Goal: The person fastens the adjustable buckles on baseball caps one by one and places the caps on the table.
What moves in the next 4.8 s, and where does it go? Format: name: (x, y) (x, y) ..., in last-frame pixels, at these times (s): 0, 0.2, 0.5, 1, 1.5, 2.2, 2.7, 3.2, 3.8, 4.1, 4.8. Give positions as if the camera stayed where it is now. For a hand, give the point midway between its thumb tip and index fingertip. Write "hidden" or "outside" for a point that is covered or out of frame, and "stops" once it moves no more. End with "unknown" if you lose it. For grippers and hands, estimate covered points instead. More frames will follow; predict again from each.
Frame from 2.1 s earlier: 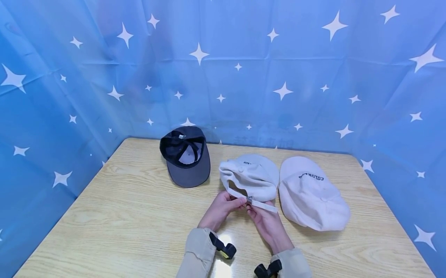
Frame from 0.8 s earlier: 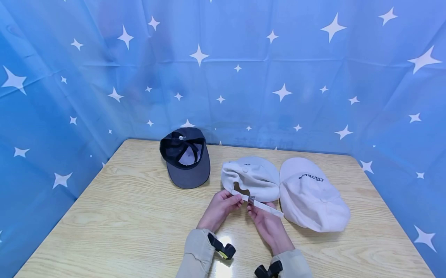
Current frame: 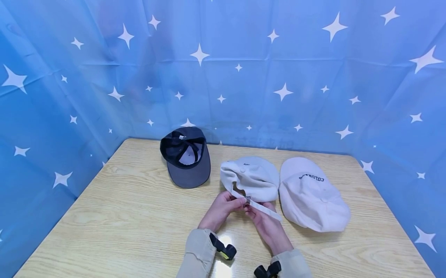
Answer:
white baseball cap: (250, 178) (249, 178) (249, 178) (249, 178) (250, 179) (250, 179) (246, 180) (245, 186) (246, 189) (247, 187) (245, 185)
left hand: (251, 200) (249, 199) (249, 198) (249, 198) (250, 198) (246, 192) (236, 184) (230, 182) (229, 179) (230, 178) (225, 177)
right hand: (254, 203) (252, 204) (253, 203) (253, 202) (253, 202) (255, 200) (273, 188) (278, 191) (281, 190) (280, 190) (281, 186)

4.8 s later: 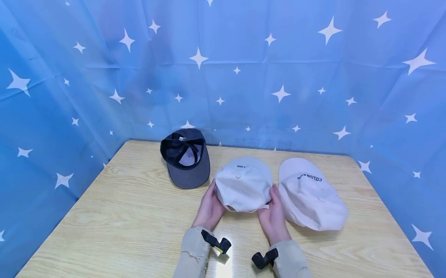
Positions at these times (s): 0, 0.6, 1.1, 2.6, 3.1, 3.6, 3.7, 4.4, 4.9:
white baseball cap: (243, 184) (238, 177) (229, 175) hidden (189, 173) stops
dark navy baseball cap: (185, 158) (185, 158) (179, 157) (215, 142) (234, 150) (238, 154) (239, 156) (247, 155) (243, 158)
left hand: (224, 177) (204, 179) (191, 181) (230, 190) (242, 194) (250, 196) (251, 198) (247, 191) (241, 184)
right hand: (279, 186) (273, 179) (265, 176) unknown

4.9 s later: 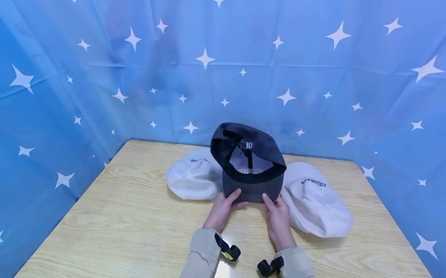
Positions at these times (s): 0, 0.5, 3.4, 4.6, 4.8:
dark navy baseball cap: (249, 161) (244, 167) (244, 184) (248, 179) (248, 178)
left hand: (245, 188) (240, 184) (223, 182) (230, 179) (236, 184)
right hand: (270, 195) (272, 195) (284, 190) (281, 190) (278, 192)

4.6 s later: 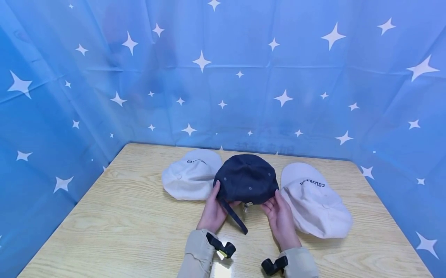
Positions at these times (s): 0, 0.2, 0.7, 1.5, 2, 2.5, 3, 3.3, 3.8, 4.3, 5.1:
left hand: (228, 180) (234, 185) (255, 204) (253, 206) (261, 210) (261, 215) (259, 210) (254, 205) stops
right hand: (279, 191) (276, 193) (276, 194) (259, 207) (265, 202) (274, 204) (279, 205) (275, 205) (269, 203) (266, 201) (264, 201)

